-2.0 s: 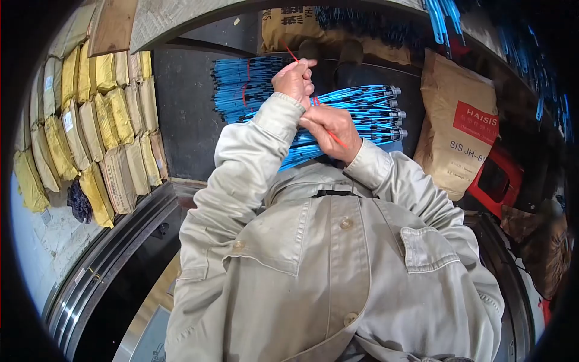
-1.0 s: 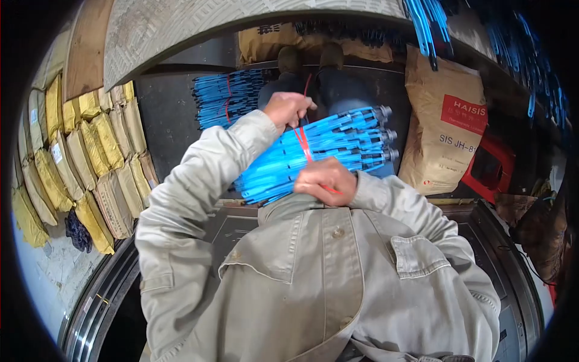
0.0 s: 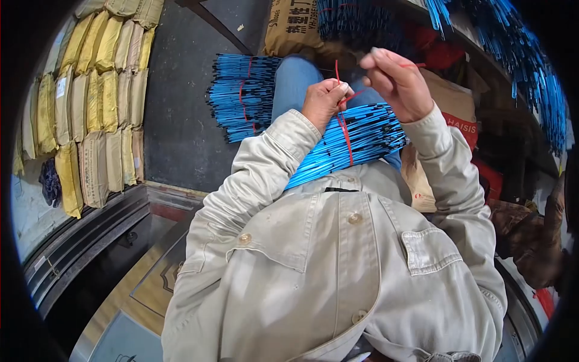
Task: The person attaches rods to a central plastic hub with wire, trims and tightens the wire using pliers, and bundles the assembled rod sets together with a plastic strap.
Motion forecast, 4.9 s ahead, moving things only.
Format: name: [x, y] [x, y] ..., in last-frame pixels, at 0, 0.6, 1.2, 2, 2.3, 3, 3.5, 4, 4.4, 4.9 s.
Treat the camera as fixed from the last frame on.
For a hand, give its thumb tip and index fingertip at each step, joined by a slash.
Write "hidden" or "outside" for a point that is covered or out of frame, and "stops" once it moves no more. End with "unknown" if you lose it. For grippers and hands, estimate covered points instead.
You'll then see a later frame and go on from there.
large bundle of blue rod sets: [344, 142] [344, 142] [344, 142] [344, 142] [344, 132] [340, 131] [343, 133] [333, 140] [338, 133] [338, 131]
red plastic strap: [343, 122] [341, 119] [338, 113] [335, 114] [338, 117] [346, 123] [353, 125] [356, 127] [349, 119] [348, 117]
left hand: [349, 86]/[352, 92] [342, 84]/[347, 91] [334, 79]/[340, 87] [335, 75]/[340, 85] [334, 74]/[340, 82] [339, 113]/[341, 106] [350, 115]/[348, 113] [348, 117]/[352, 110] [349, 111]/[350, 109] [342, 112]/[343, 98]
right hand: [378, 57]/[364, 68] [352, 110]/[354, 104] [341, 112]/[351, 112] [345, 109]/[347, 121] [344, 152]/[349, 160] [335, 160]/[344, 160] [359, 145]/[361, 155] [348, 57]/[348, 67] [361, 127]/[364, 120] [358, 106]/[360, 102]

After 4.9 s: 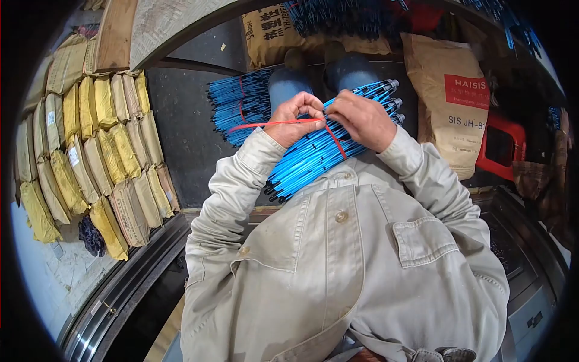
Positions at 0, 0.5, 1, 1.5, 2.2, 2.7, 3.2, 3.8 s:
large bundle of blue rod sets: [330, 140] [327, 146] [328, 145] [335, 143] [334, 146] [323, 147] [290, 126] [262, 119]
red plastic strap: [329, 131] [330, 132] [328, 127] [330, 129] [329, 129] [325, 125] [289, 100] [252, 79]
left hand: [324, 126]/[322, 110] [324, 126]/[318, 97] [322, 117]/[312, 100] [324, 115]/[320, 113] [321, 134]/[316, 134] [320, 198]/[313, 188] [310, 199]/[305, 187] [292, 149]/[295, 129]
right hand: [335, 117]/[335, 114] [328, 119]/[326, 113] [330, 120]/[331, 113] [330, 113]/[328, 106] [331, 100]/[333, 100] [333, 114]/[325, 99] [323, 133]/[283, 103] [308, 112]/[262, 84]

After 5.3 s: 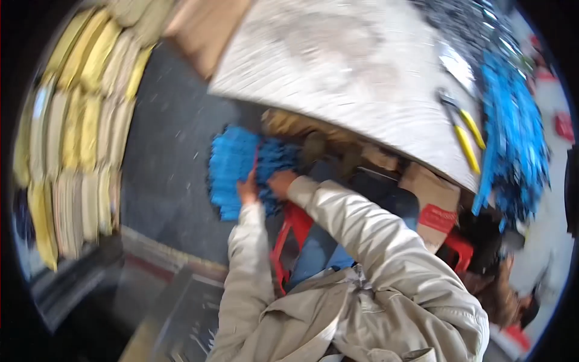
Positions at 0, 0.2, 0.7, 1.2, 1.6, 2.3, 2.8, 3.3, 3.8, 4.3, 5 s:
large bundle of blue rod sets: [252, 167] [249, 167] [266, 196] stops
red plastic strap: [256, 158] [253, 162] [259, 174] stops
small bunch of blue hinged rods: hidden hidden [495, 174] [506, 210] [491, 239] [435, 249] [439, 240] [453, 227] [464, 264] [458, 266] [436, 291]
blue hinged rod: hidden hidden hidden hidden hidden [503, 181] [494, 178] [468, 228] [468, 263] [458, 256] hidden
left hand: [250, 173]/[242, 174] [248, 187]/[243, 184] [285, 218]/[286, 210] [438, 250]/[440, 230] [513, 242]/[512, 217] [460, 212]/[451, 208] [450, 212]/[448, 205] [470, 217]/[466, 194] [483, 247]/[481, 238] [478, 248]/[475, 239] [451, 283]/[452, 277]
right hand: [275, 196]/[271, 185] [286, 209]/[282, 196] [491, 185]/[496, 193] [492, 236]/[492, 235] [466, 261]/[467, 259] [495, 205]/[497, 206] [484, 212]/[483, 211] [455, 265]/[460, 263] [459, 273]/[467, 268] [462, 247]/[456, 244] [512, 89]/[510, 94]

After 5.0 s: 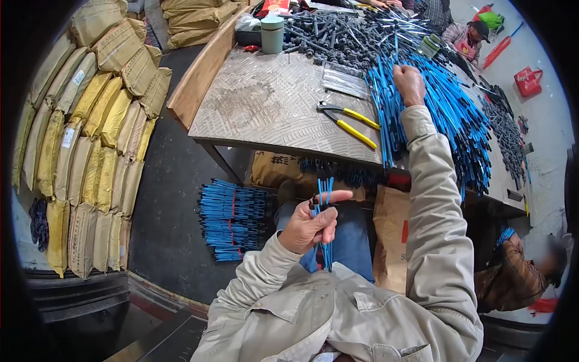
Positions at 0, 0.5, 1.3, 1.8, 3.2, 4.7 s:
small bunch of blue hinged rods: [324, 222] [301, 183] [316, 194] [328, 211] [314, 209] [340, 188]
blue hinged rod: [396, 68] [390, 192] [323, 188] hidden hidden hidden
blue hinged rod: hidden hidden [380, 109] [395, 118] [323, 200] hidden
blue hinged rod: hidden hidden hidden hidden [399, 86] [367, 161]
left hand: [327, 207]/[342, 212] [295, 153]/[313, 151] [309, 168]/[321, 170] [321, 178]/[337, 181] [307, 178]/[318, 174] [343, 170]/[347, 159]
right hand: [388, 70]/[396, 76] [425, 156]/[419, 157] [373, 86]/[378, 87] [390, 77]/[389, 81] [392, 84]/[396, 89] [375, 174]/[379, 170]

